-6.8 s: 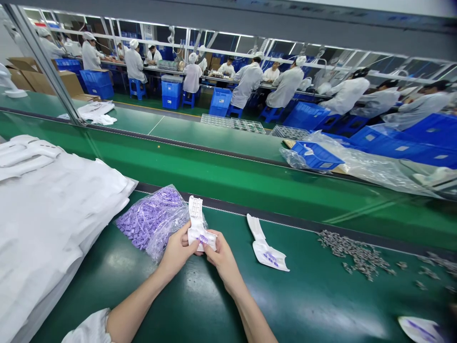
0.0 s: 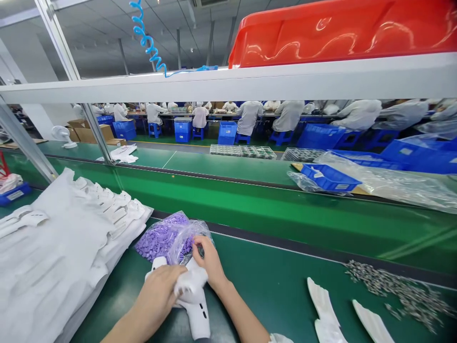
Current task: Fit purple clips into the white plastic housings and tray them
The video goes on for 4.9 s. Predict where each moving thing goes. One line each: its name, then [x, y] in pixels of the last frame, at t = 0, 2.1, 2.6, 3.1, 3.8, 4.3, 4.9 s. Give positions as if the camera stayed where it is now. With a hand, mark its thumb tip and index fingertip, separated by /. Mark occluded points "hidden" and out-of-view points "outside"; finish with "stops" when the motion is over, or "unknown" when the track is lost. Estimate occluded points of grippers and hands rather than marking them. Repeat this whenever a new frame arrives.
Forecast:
white plastic housing: hidden [194, 227] [190, 229] [209, 213] [199, 213] [196, 219] [197, 216]
white plastic housing: [187, 281] [183, 263] stops
purple clip: hidden [211, 226] [207, 227] [224, 221] [217, 222] [212, 226] [210, 227]
right hand: [195, 246]/[193, 247] [210, 224]/[210, 225] [206, 226]/[206, 226] [223, 219]/[225, 220] [216, 220]/[216, 221] [209, 219]/[217, 213] [214, 218]/[217, 220]

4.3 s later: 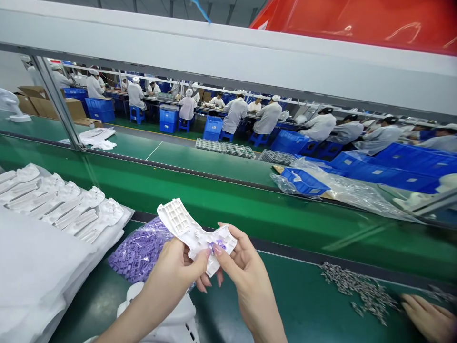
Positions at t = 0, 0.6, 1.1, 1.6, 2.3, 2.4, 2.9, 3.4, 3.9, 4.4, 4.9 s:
white plastic housing: [196, 237] [198, 234] [198, 234] [196, 235] [194, 235] [196, 234] [217, 248] [311, 319] stops
white plastic housing: [179, 308] [179, 308] [179, 308] [179, 308] [179, 308] [179, 308] [179, 308] [162, 317] [161, 287] [184, 230] [183, 220]
purple clip: [216, 247] [213, 247] [213, 249] [213, 248] [210, 248] [212, 247] [230, 261] hidden hidden hidden hidden
left hand: [213, 249]/[210, 256] [207, 243]/[206, 248] [213, 249]/[208, 247] [214, 249]/[208, 242] [212, 248]/[203, 238] [213, 244]/[204, 236] [211, 261]/[209, 244] outside/[165, 301] [162, 302]/[172, 276] [186, 225]/[168, 200] [195, 228]/[173, 198]
right hand: [215, 240]/[220, 226] [221, 238]/[220, 237] [220, 238]/[222, 238] [215, 244]/[223, 239] [221, 244]/[217, 240] [224, 241]/[218, 238] [244, 255]/[238, 237] [256, 295]/[253, 281] [179, 253]/[173, 253] [197, 251]/[187, 249] [220, 235]/[214, 235]

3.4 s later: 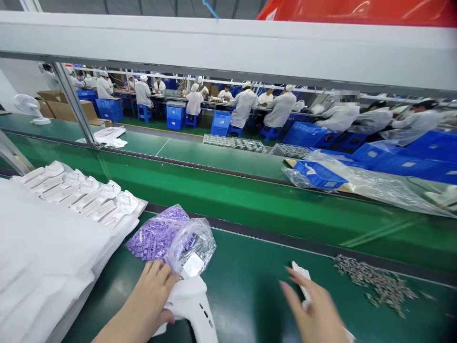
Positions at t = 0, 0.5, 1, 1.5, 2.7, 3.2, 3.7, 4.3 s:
white plastic housing: [179, 293] [179, 261] [199, 212] [198, 203] [218, 217] [220, 216] [218, 216] [222, 216]
left hand: [171, 319]/[180, 282] [179, 275]/[186, 256] [199, 210]/[181, 190] [207, 212]/[185, 188] [228, 229]/[215, 209] [225, 228]/[216, 210] [226, 228]/[214, 212] [224, 226]/[216, 215]
right hand: [266, 279]/[263, 268] [191, 241]/[186, 240] [208, 238]/[199, 236] [230, 222]/[225, 223] [226, 227]/[227, 221] [229, 227]/[227, 222] [223, 231]/[224, 221] [228, 230]/[227, 229]

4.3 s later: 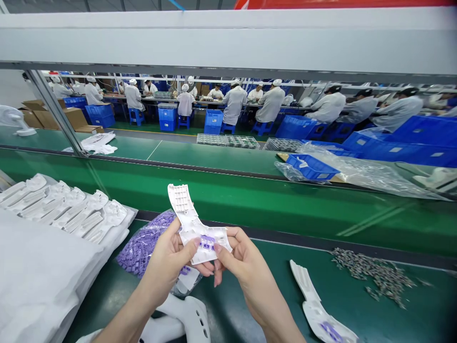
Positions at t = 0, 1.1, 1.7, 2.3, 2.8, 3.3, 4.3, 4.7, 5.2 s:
white plastic housing: [195, 232] [193, 233] [254, 280] [277, 274] stops
white plastic housing: [189, 313] [189, 313] [191, 322] [194, 275] [191, 253] [187, 252] [203, 228] [201, 227] [199, 225]
purple clip: [207, 243] [208, 243] [268, 289] [341, 321] stops
purple clip: hidden hidden hidden hidden [224, 229] [198, 248] [218, 239] [215, 241] [214, 240]
left hand: [208, 235]/[203, 222] [209, 238]/[200, 222] outside/[202, 309] [188, 265]/[193, 282] [186, 241]/[190, 240] [186, 241]/[190, 241] [211, 237]/[213, 245] [211, 238]/[214, 239] [209, 234]/[209, 232]
right hand: [213, 239]/[214, 237] [207, 242]/[210, 228] [268, 285]/[273, 280] unknown

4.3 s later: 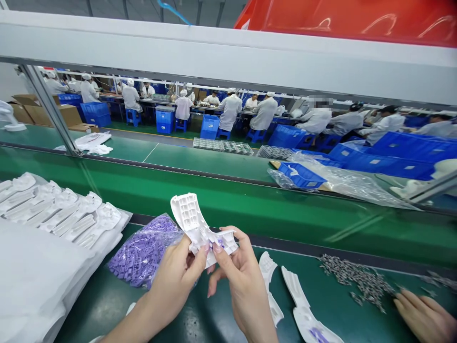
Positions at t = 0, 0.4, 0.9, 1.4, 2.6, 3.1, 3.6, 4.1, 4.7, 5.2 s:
white plastic housing: [201, 235] [201, 235] [200, 234] [194, 237] [252, 295] [295, 293] stops
white plastic housing: outside outside outside outside hidden [131, 232] [168, 217] [197, 222] [202, 226] [203, 226]
purple clip: [215, 246] [211, 247] [211, 246] [207, 245] [251, 304] [301, 326] stops
left hand: [208, 244]/[209, 251] [208, 244]/[210, 246] [206, 240]/[205, 238] [203, 237]/[204, 238] unknown
right hand: [214, 240]/[220, 231] [219, 240]/[217, 232] [217, 241]/[213, 231] [217, 242]/[207, 226] [237, 294]/[237, 271] [217, 273]/[210, 270] [177, 252]/[172, 235] [216, 237]/[215, 244] [213, 236]/[214, 226] [218, 234]/[215, 226]

